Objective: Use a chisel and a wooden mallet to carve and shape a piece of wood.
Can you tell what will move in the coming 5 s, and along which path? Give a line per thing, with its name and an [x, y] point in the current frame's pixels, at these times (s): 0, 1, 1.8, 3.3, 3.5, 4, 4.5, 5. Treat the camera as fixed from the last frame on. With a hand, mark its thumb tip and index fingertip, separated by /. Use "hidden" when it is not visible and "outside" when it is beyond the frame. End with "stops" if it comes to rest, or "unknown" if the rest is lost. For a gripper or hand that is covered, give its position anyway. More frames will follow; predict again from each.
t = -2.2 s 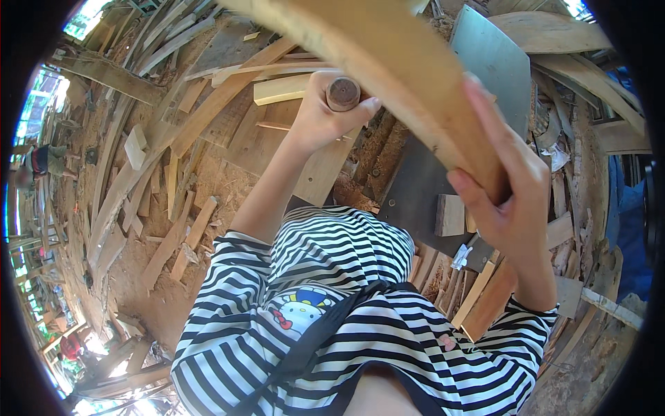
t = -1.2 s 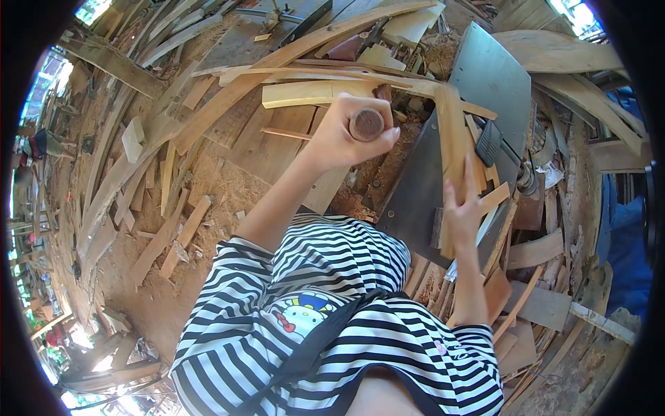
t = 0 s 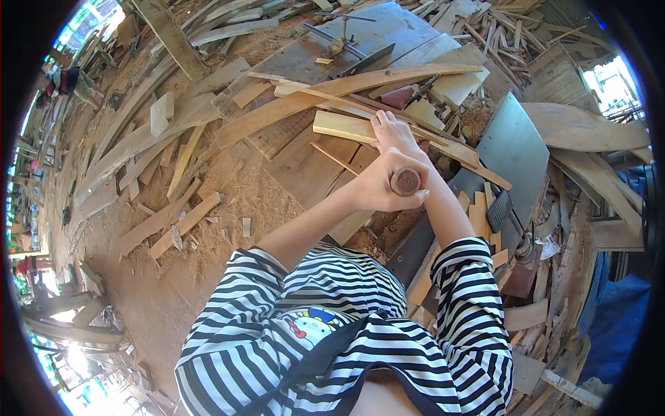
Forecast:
thick wooden block mallet: [423, 279] [444, 240] [537, 231] [478, 156] [454, 171] [467, 168] [513, 146] [473, 169]
wooden-handled chisel: [404, 181] [396, 169] [408, 167] [418, 165] [408, 168] [403, 161] [402, 149] [401, 151]
pale yellow wood piece with dark knot: [355, 129] [348, 158] stops
left hand: [426, 198]/[410, 196] [424, 187]/[408, 185] [434, 185]/[417, 185] [433, 174]/[424, 175] [438, 172]/[427, 176] [429, 167]/[421, 169] [425, 158]/[420, 158] [438, 158]/[433, 152]
right hand: [375, 142]/[376, 124] [434, 237]/[461, 228] [548, 250]/[543, 211] [477, 228]/[491, 177] [469, 231]/[484, 181] [463, 234]/[470, 177] [480, 203]/[513, 154] [457, 220]/[470, 169]

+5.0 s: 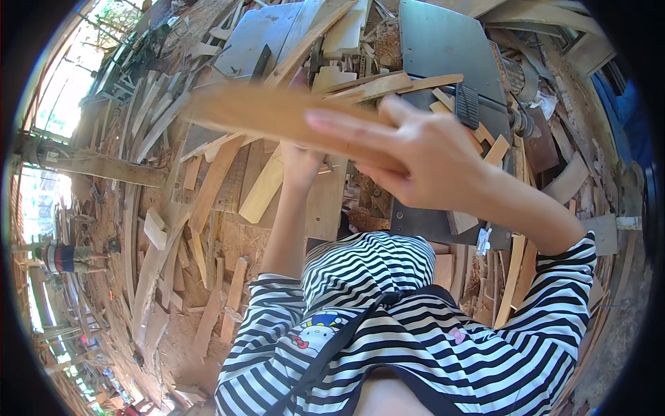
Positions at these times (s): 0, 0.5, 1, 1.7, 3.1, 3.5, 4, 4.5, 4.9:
thick wooden block mallet: [306, 123] [291, 121] [284, 89] [310, 101] [297, 126] [309, 123] [425, 172] [419, 185] [395, 177]
wooden-handled chisel: [299, 140] [300, 143] [303, 131] [321, 124] [316, 133] [308, 133] [262, 181] [273, 185] [402, 224]
left hand: [329, 120]/[322, 118] [323, 120]/[322, 120] [331, 124]/[327, 125] [344, 125]/[335, 135] [343, 120]/[338, 133] [332, 120]/[329, 131] [227, 166]/[232, 178] [252, 167]/[252, 182] [418, 235]/[419, 208]
right hand: [373, 164]/[323, 118] [378, 163]/[325, 117] [374, 149]/[321, 74] [383, 150]/[318, 89] [383, 156]/[332, 95] [380, 161]/[335, 100] [431, 197]/[437, 152] [425, 208]/[427, 170] [374, 221]/[369, 186]

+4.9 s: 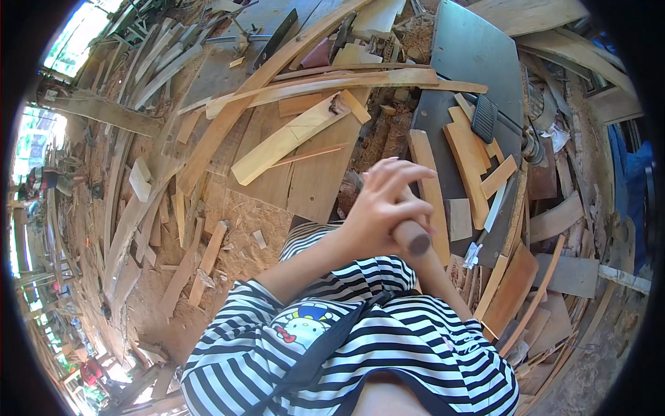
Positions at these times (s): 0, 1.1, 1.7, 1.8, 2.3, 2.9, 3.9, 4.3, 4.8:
wooden-handled chisel: [405, 224] [378, 112] [383, 122] [384, 126] [379, 129] [386, 138] [369, 147] [362, 148] [360, 135]
pale yellow wood piece with dark knot: [291, 137] [291, 137] [291, 137] [291, 137] [291, 137] [291, 137] [284, 146] [277, 162] [277, 162]
thin wooden stick: [304, 157] [298, 158] [297, 160] [297, 161] [279, 160] [293, 160] stops
left hand: [418, 238]/[427, 212] [322, 151]/[321, 148] [321, 149]/[319, 148] [321, 149]/[319, 148] [332, 108]/[341, 95] [318, 158]/[319, 151] [296, 165]/[268, 150] [332, 164]/[306, 125] [382, 139]/[388, 122]
right hand: [375, 214]/[376, 176] [355, 96]/[366, 107] [367, 104]/[376, 112] [365, 110]/[374, 118] [357, 118]/[361, 123] [376, 121]/[383, 127] [348, 134]/[354, 139] [333, 137]/[342, 143] [370, 156]/[389, 126]

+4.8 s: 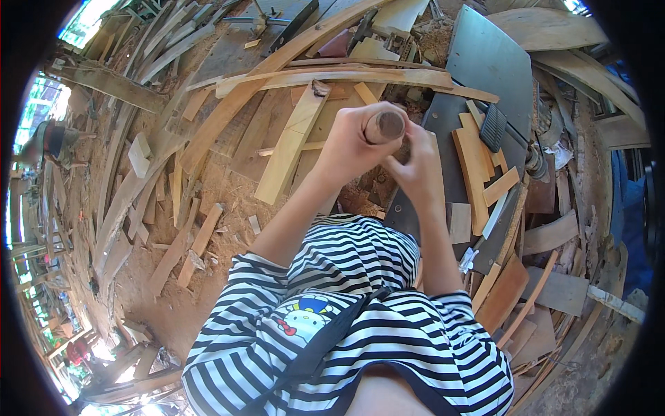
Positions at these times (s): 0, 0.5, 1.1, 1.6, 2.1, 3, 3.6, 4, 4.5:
thick wooden block mallet: [435, 172] [436, 179] [349, 122] [393, 93] [457, 77] [484, 65] [372, 96] [436, 2] [323, 19]
wooden-handled chisel: [380, 128] [354, 105] [365, 104] [373, 103] [362, 100] [365, 95] [360, 95] [366, 96] [359, 109]
left hand: [403, 135]/[409, 120] [383, 113]/[392, 106] [384, 104]/[386, 100] [392, 115]/[396, 109] [386, 109]/[387, 107] [388, 105]/[387, 103] [383, 105]/[385, 101] [388, 105]/[390, 99] [388, 108]/[388, 97]
right hand: [384, 151]/[406, 124] [432, 187]/[452, 173] [433, 156]/[438, 84] [444, 135]/[434, 50] [446, 114]/[454, 10] [471, 91]/outside [438, 121]/[458, 38] [441, 127]/[463, 33] [426, 162]/[434, 69]

